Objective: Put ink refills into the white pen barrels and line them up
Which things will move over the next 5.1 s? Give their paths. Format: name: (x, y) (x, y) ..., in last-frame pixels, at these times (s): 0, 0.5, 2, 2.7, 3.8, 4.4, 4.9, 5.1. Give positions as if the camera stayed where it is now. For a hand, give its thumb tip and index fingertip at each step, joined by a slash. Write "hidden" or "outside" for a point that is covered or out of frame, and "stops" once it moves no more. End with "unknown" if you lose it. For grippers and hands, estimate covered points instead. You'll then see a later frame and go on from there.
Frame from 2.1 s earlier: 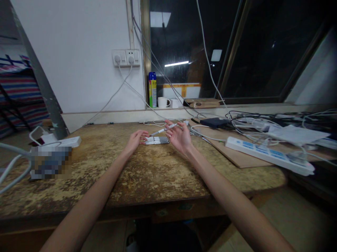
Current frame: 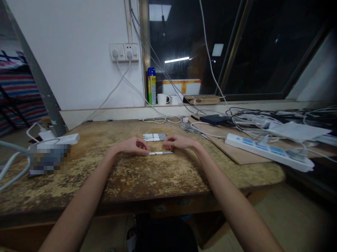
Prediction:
white pen with grey grip: (155, 140) (156, 141) (155, 137) (154, 136) (153, 136) (148, 136) stops
left hand: (149, 152)/(148, 152) (147, 141)/(149, 140) (152, 136)/(151, 140) (152, 136)/(152, 140) (152, 137)/(153, 141) (152, 137)/(158, 134) (151, 136)/(156, 134) (150, 135)/(155, 128)
right hand: (164, 145)/(164, 149) (167, 142)/(165, 141) (160, 137)/(159, 137) (158, 138)/(158, 137) (158, 136)/(157, 138) (163, 132)/(161, 131) (164, 130)/(163, 135) (163, 130)/(163, 134)

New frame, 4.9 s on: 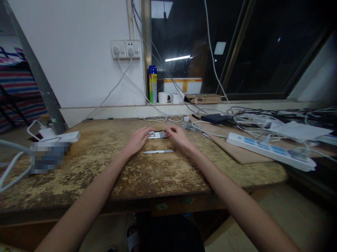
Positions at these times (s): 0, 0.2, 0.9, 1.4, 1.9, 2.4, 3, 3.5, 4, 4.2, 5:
white pen with grey grip: (149, 133) (150, 132) (144, 131) (143, 130) (143, 128) (145, 128) (148, 131) (148, 132) (147, 132) (148, 132) (151, 134)
thin black ink refill: (160, 131) (161, 130) (164, 123) (164, 123) (164, 123) (164, 124) (161, 128) (159, 130) (158, 130) (158, 130) hidden
left hand: (153, 134)/(158, 132) (152, 133)/(157, 126) (147, 132)/(149, 130) (146, 131)/(149, 128) (147, 129)/(149, 127) (147, 129)/(150, 126) (153, 131)/(154, 130) (153, 132)/(154, 131) (152, 131)/(152, 131) (152, 132)/(153, 131) (155, 135)/(156, 134)
right hand: (165, 128)/(164, 133) (164, 128)/(164, 132) (169, 124)/(168, 123) (169, 125)/(168, 123) (169, 124)/(168, 122) (170, 122)/(168, 124) (163, 127)/(162, 129) (162, 128)/(163, 133) (169, 125)/(168, 124) (167, 126)/(167, 125) (162, 129)/(159, 131)

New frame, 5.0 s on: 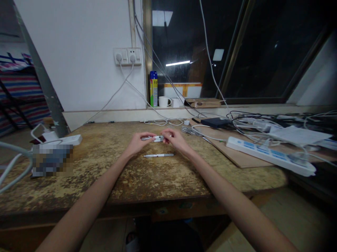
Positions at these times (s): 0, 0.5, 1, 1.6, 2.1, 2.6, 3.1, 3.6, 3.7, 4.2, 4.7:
white pen with grey grip: (152, 138) (152, 138) (152, 138) (152, 138) (151, 136) (155, 138) (170, 134) (173, 134) stops
left hand: (156, 138)/(157, 137) (156, 139)/(156, 138) (156, 139)/(155, 138) (156, 139)/(156, 138) (155, 137)/(151, 132) (157, 135)/(160, 137) (152, 132)/(154, 134) (151, 134)/(155, 137) stops
right hand: (162, 133)/(160, 135) (163, 135)/(160, 134) (163, 136)/(160, 134) (162, 137)/(159, 135) (161, 137)/(157, 138) (160, 131)/(157, 135) (174, 124)/(173, 126) (183, 119)/(179, 128) (183, 120)/(180, 127) stops

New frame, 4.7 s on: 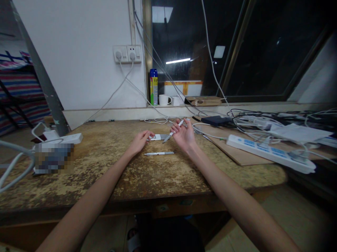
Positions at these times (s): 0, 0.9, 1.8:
white pen with grey grip: (174, 131) (172, 131) (158, 148)
left hand: (152, 133)/(155, 137) (152, 132)/(155, 135) (151, 150)/(152, 149)
right hand: (184, 117)/(180, 123) (179, 120)/(177, 123) (163, 147)/(165, 150)

